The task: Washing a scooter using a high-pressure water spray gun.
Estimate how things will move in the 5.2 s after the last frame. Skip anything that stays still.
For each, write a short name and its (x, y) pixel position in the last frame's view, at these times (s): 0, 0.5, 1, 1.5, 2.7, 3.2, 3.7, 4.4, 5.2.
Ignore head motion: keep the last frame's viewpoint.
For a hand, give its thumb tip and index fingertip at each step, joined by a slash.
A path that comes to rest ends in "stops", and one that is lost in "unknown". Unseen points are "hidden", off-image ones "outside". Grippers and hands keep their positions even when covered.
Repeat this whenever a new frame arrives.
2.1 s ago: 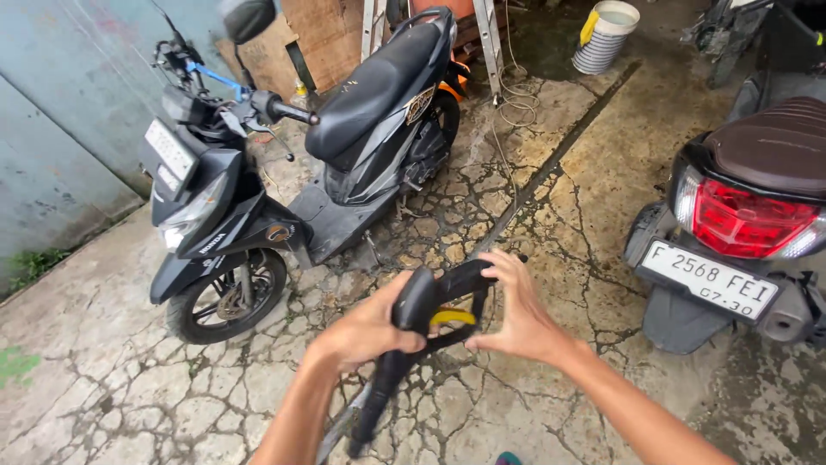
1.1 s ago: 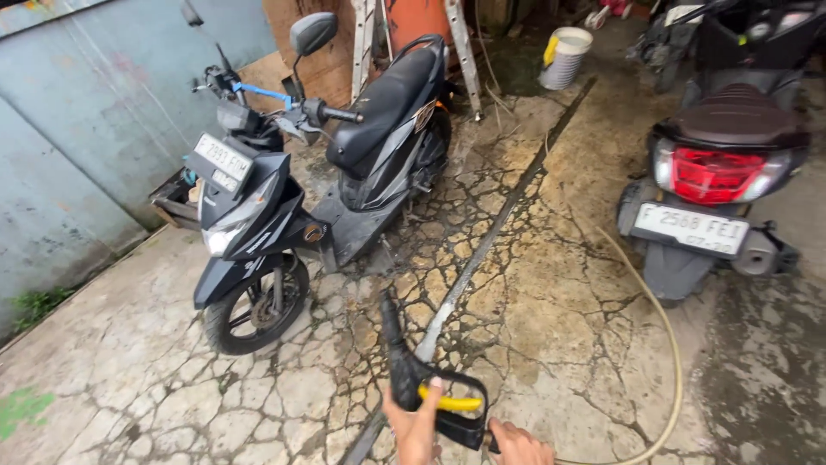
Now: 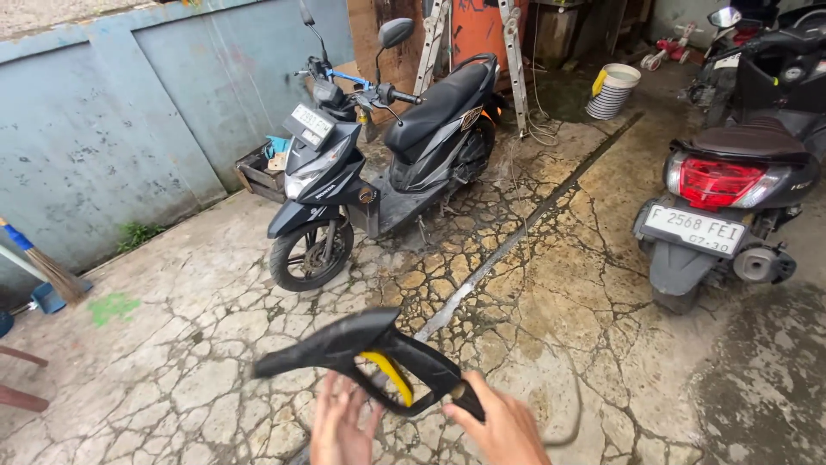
black spray gun with yellow trigger: (368, 349) (359, 442) (350, 441) (208, 450) hidden hidden outside outside outside
long beige pressure hose: (572, 387) (570, 457) outside outside hidden outside outside outside outside
left hand: (340, 400)/(332, 366) outside/(370, 454) outside/(350, 464) unknown
right hand: (443, 414)/(448, 389) outside outside outside unknown

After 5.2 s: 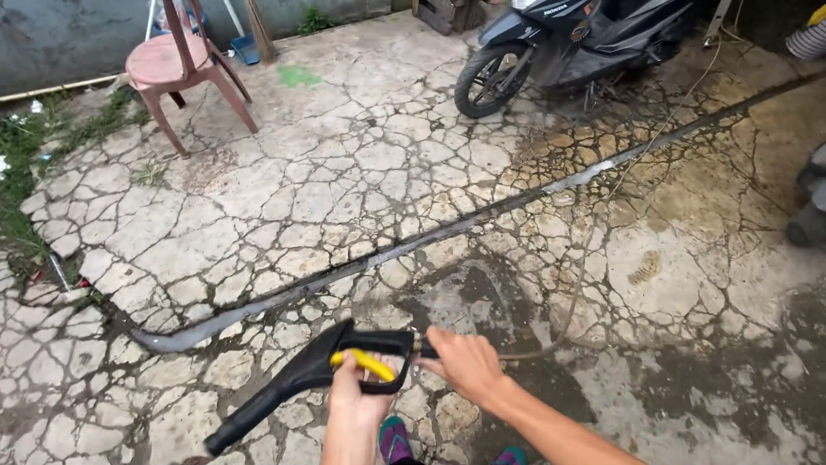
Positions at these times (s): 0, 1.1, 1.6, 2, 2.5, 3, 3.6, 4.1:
black spray gun with yellow trigger: (325, 362) hidden (182, 199) (343, 223) (541, 170) (629, 114) (688, 78) (750, 30)
long beige pressure hose: (568, 316) hidden hidden (553, 259) (602, 195) (664, 134) (723, 22) outside
right hand: (416, 364)/(439, 339) (370, 306)/(377, 333) unknown

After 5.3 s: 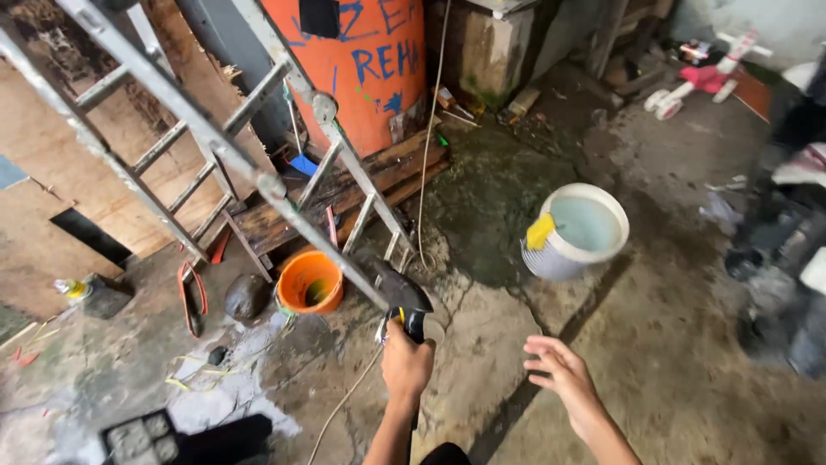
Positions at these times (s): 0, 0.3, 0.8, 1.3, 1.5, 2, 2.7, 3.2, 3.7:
black spray gun with yellow trigger: (407, 297) (426, 192) (438, 127) (422, 57) (419, 43) (419, 8) outside outside outside
long beige pressure hose: (346, 394) (446, 117) (462, 28) outside outside outside outside outside outside
left hand: (427, 342)/(401, 323) (446, 226)/(424, 211) (455, 145)/(435, 143) (434, 72)/(419, 73) (431, 55)/(419, 59) (430, 15)/(419, 23) outside outside outside
right hand: (542, 345)/(529, 340) (557, 256)/(543, 257) (551, 154)/(538, 161) (509, 55)/(500, 64) (503, 44)/(495, 53) outside/(470, 8) outside outside outside

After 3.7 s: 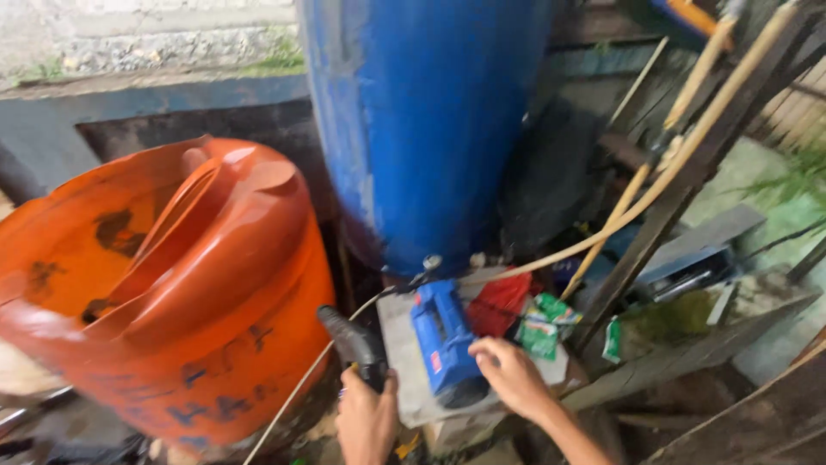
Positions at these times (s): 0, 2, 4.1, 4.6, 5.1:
black spray gun with yellow trigger: (359, 346) (376, 346) hidden hidden hidden
long beige pressure hose: (297, 385) (281, 443) outside hidden hidden
left hand: (392, 373)/(357, 375) (408, 340)/(381, 360) unknown
right hand: (481, 357)/(477, 351) (625, 128)/(620, 108) unknown

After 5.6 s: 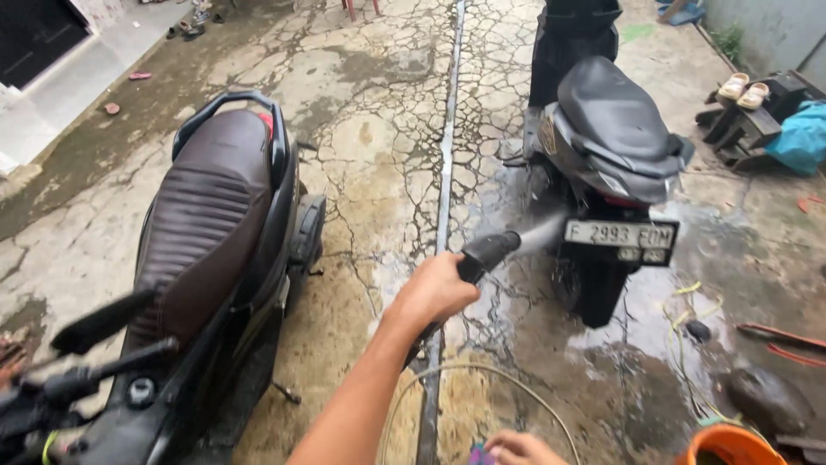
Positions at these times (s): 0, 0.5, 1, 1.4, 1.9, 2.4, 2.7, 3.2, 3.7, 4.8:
black spray gun with yellow trigger: (475, 261) (435, 186) (395, 127) (412, 131) (415, 87) (390, 82) (409, 107) (429, 111) (429, 115) (459, 64)
long beige pressure hose: (497, 375) (425, 275) (406, 184) (468, 270) (469, 240) (423, 222) (424, 197) (459, 200) (475, 220) (425, 86)
left hand: (464, 289)/(462, 275) (414, 203)/(426, 200) (373, 134)/(380, 138) (389, 136)/(396, 135) (392, 86)/(403, 90) (363, 77)/(374, 79) (389, 108)/(398, 111) (425, 114)/(419, 124) (432, 117)/(423, 128) (429, 74)/(433, 84)
right hand: (502, 441)/(493, 439) (516, 269)/(510, 269) (448, 241)/(443, 242) (415, 303)/(417, 308) (413, 283)/(410, 300) (340, 256)/(342, 259) (401, 246)/(403, 247) (419, 242)/(420, 243) (424, 274)/(424, 274) (561, 238)/(566, 235)

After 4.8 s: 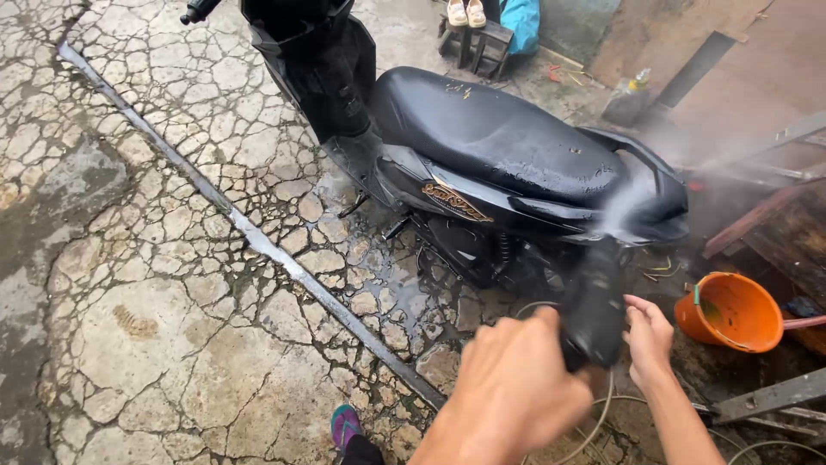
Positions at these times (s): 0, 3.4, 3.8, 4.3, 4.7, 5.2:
black spray gun with yellow trigger: (594, 310) (44, 53) (178, 97) (190, 99) (185, 102) (193, 112)
long beige pressure hose: (604, 407) (238, 197) (264, 219) (287, 237) (284, 253) (294, 247)
left hand: (585, 377)/(547, 356) (3, 62)/(30, 65) (157, 111)/(169, 116) (188, 114)/(183, 128) (191, 114)/(184, 123) (201, 127)/(191, 131)
right hand: (631, 308)/(624, 298) (160, 234)/(158, 233) (272, 253)/(275, 249) (260, 294)/(264, 288) (272, 321)/(286, 313) (285, 320)/(298, 308)

